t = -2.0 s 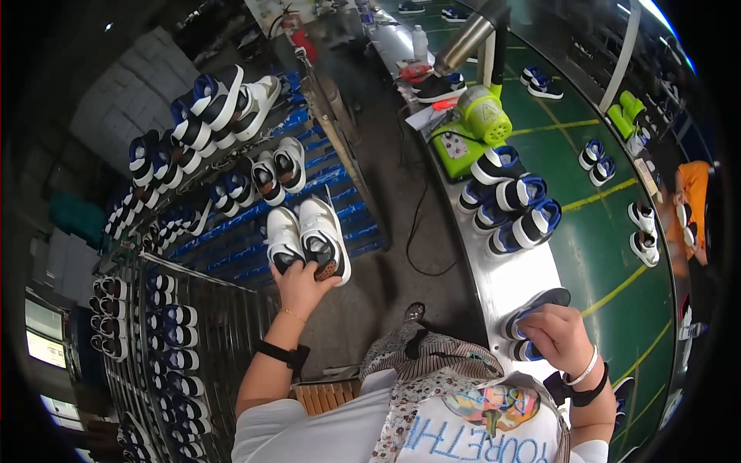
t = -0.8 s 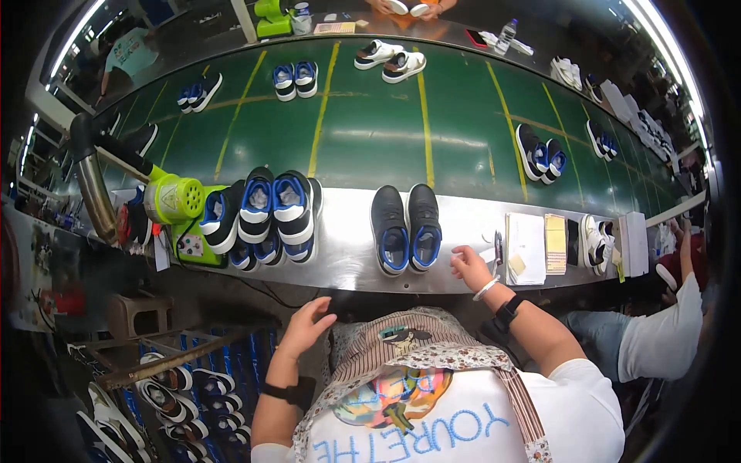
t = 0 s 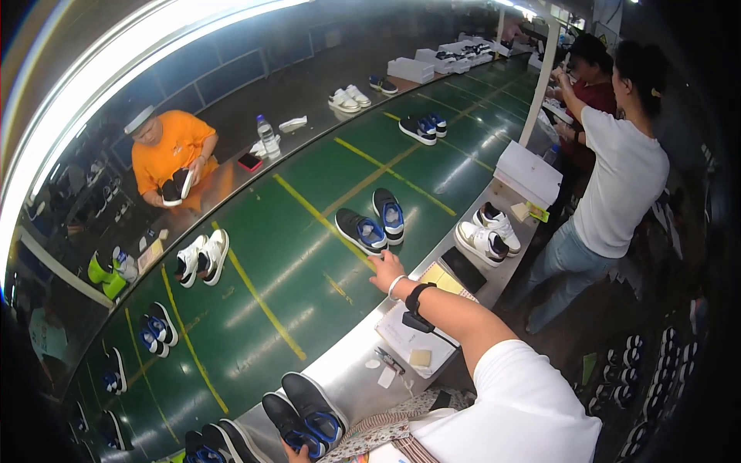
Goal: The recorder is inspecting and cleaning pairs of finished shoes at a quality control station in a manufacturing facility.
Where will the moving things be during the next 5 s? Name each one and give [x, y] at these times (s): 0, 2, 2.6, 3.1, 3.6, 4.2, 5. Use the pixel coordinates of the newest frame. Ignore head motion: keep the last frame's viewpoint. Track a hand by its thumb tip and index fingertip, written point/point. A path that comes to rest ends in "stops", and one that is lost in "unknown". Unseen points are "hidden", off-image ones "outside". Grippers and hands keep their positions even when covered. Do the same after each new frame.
black sneaker with blue lining: [289, 425] [284, 435] [245, 442] [230, 448] [244, 447] [238, 462] [238, 462]
black sneaker with blue lining: [315, 410] [314, 410] [307, 396] [289, 405] [290, 408] outside outside
pair of black sneakers: [372, 225] [420, 333] stops
left hand: [299, 431]/[275, 417] [299, 452]/[272, 439] [253, 461]/[251, 442] [234, 462]/[241, 447] outside/[226, 444] outside outside
right hand: [374, 277]/[370, 261] [323, 442]/[321, 413] [306, 434]/[294, 420] [282, 448]/[272, 431] [291, 446]/[277, 426] outside [369, 402]/[369, 395]

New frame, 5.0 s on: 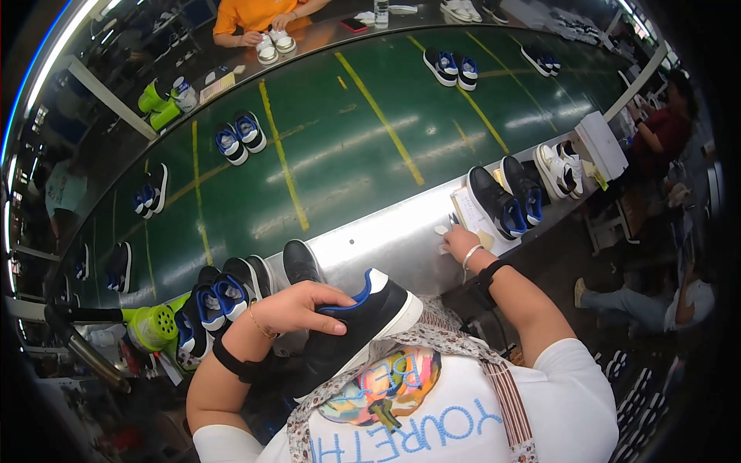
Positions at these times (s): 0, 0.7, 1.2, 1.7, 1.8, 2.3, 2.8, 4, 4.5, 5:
black sneaker with blue lining: [302, 264] [302, 264] [302, 264] [302, 264] [302, 264] [302, 264] [302, 264] [302, 264] [302, 264] [311, 280]
black sneaker with blue lining: [353, 328] [346, 338] [345, 340] [345, 345] [344, 344] [343, 346] [345, 348] [356, 327] [360, 286] [418, 210]
small white wiping pad: [445, 247] [385, 306] [385, 310] [370, 321] [394, 312] [369, 322] [402, 308] hidden hidden hidden
left hand: [343, 331]/[356, 312] [366, 321]/[375, 316] [370, 314]/[382, 312] [376, 306]/[389, 310] [376, 308]/[388, 312] [376, 306]/[387, 311] [370, 332]/[383, 321] [347, 319]/[361, 302] [354, 312]/[365, 294] [307, 297]/[287, 277]
right hand: [447, 246]/[449, 239] [401, 308]/[406, 299] [407, 310]/[404, 306] [392, 322]/[389, 317] [414, 312]/[409, 306] [393, 319]/[387, 314] [417, 311]/[418, 306] [416, 246]/[403, 235] [410, 224]/[386, 238] [450, 213]/[414, 216]

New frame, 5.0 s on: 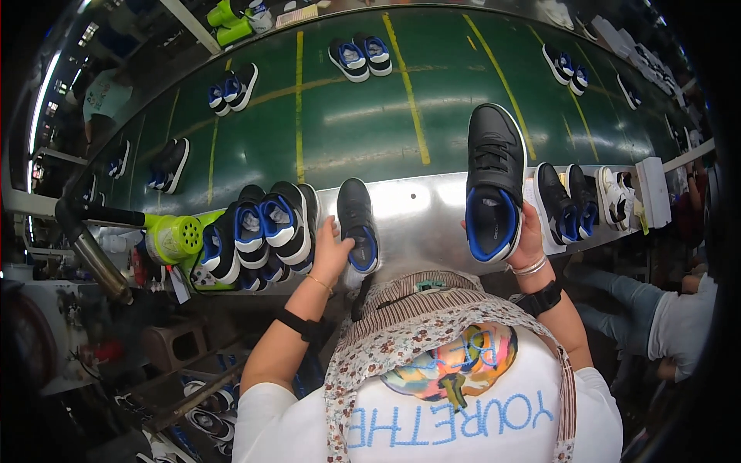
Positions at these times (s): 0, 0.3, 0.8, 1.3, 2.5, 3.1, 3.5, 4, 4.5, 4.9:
black sneaker with blue lining: [358, 226] [363, 213] [349, 208] [366, 207] [381, 225] stops
black sneaker with blue lining: [494, 183] [493, 191] [480, 181] [478, 186] [440, 219] [452, 223] [456, 225] [462, 226] [462, 226] hidden
black thread snips: hidden hidden hidden hidden [507, 212] [502, 213] [499, 229] stops
left hand: [350, 242]/[332, 216] [357, 238]/[355, 223] [295, 218]/[381, 191] [329, 201]/[384, 200] [440, 249]/[422, 192] [448, 263]/[437, 223] [455, 270]/[444, 230] [459, 271]/[451, 233] [460, 269]/[451, 232] unknown
right hand: [524, 196]/[487, 188] [526, 193]/[475, 189] [526, 190]/[461, 181] [524, 199]/[456, 188] [506, 224]/[510, 215] [498, 231]/[501, 191] [495, 245]/[495, 213] [502, 246]/[501, 214] stops

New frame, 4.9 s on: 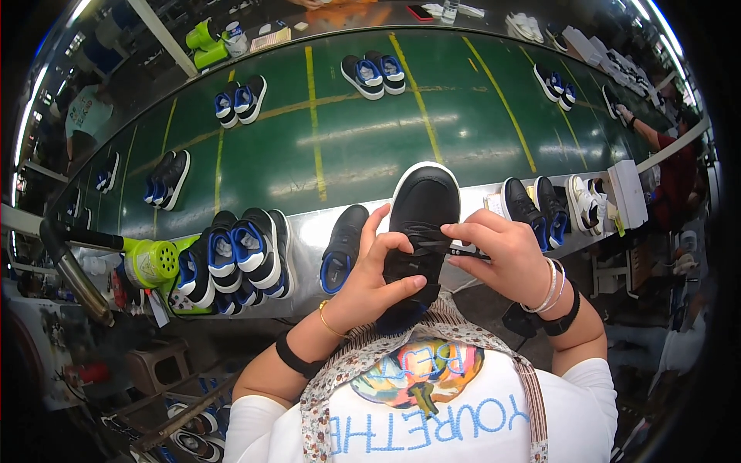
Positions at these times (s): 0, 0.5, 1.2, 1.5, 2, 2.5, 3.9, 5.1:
black sneaker with blue lining: hidden hidden [420, 244] [419, 243] [420, 243] hidden [414, 239] [370, 238]
black thread snips: [452, 245] [452, 242] [453, 237] [442, 244] [439, 255] [433, 259] [464, 240] [491, 223]
right hand: [458, 263]/[452, 233] [457, 263]/[426, 239] [455, 239]/[435, 205] [462, 256]/[456, 220] [450, 265]/[444, 234] [452, 260]/[442, 233] [454, 263]/[448, 233] [482, 235]/[490, 224]

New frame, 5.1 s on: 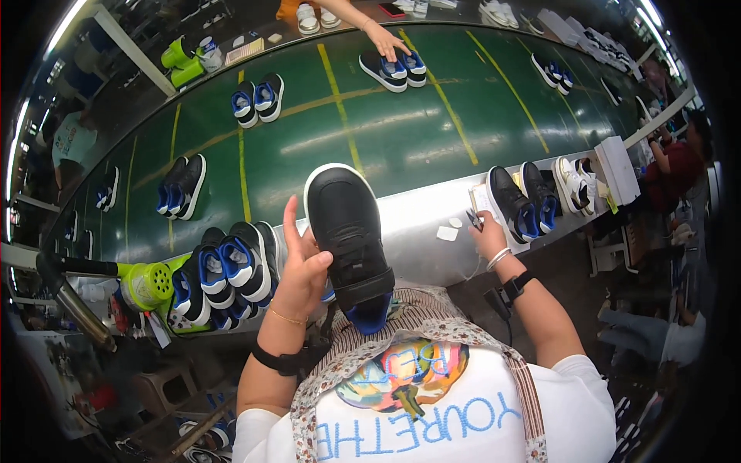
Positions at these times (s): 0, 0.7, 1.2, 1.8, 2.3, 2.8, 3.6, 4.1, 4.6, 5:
black sneaker with blue lining: [351, 245] [328, 314] [332, 316] [350, 327] [357, 334] [353, 331] [356, 336] [357, 334] [355, 330] [351, 327]
beige rubber cleaning block: hidden [492, 232] [382, 280] [404, 290] [408, 298] [402, 285] [387, 292] [411, 298] [395, 284] [406, 296]
left hand: [342, 258]/[304, 196] [304, 290]/[326, 245] [342, 314]/[349, 259] [366, 320]/[369, 275] [373, 330]/[377, 283] [370, 327]/[372, 278] [378, 333]/[380, 286] [376, 331]/[378, 285] [368, 328]/[371, 282] [362, 322]/[365, 276]
right hand: [471, 228]/[478, 216] [487, 235]/[488, 230] [399, 279]/[397, 259] [399, 299]/[405, 279] [407, 308]/[413, 291] [401, 293]/[404, 275] [398, 304]/[400, 288] [411, 307]/[413, 291] [399, 302]/[406, 284] [404, 305]/[411, 290]

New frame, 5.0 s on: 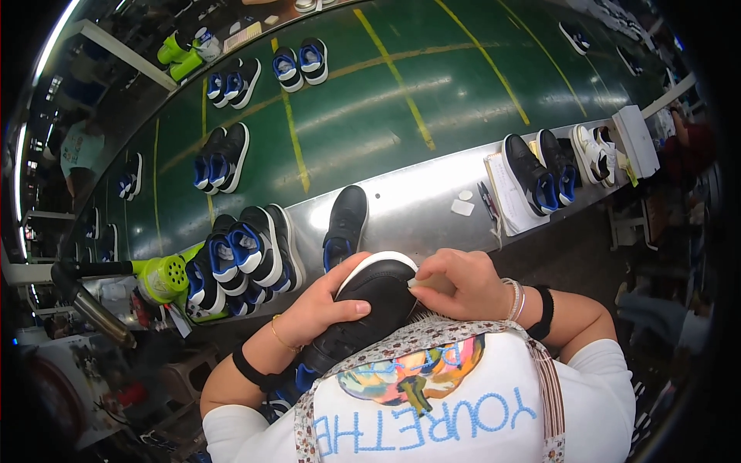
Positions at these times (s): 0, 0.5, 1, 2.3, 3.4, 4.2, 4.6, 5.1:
black sneaker with blue lining: [345, 228] [345, 228] [345, 228] [345, 228] [362, 226] [326, 216] [317, 221] [300, 230]
black sneaker with blue lining: [360, 313] [359, 306] [357, 310] [365, 222] [422, 215] [435, 188] [434, 193] [435, 195]
beige rubber cleaning block: [417, 282] [393, 268] [452, 181] [489, 227] [489, 227] hidden hidden hidden
left hand: [370, 308]/[376, 256] [372, 298]/[376, 249] [364, 304]/[369, 250] [311, 188]/[322, 174] [344, 238]/[331, 223] [319, 219]/[323, 200] unknown
right hand: [416, 290]/[423, 274] [397, 275]/[401, 257] [440, 177]/[450, 168] [397, 209]/[377, 194] [441, 209]/[438, 199] [465, 182]/[451, 166] [471, 184]/[453, 164] [473, 168]/[444, 164]

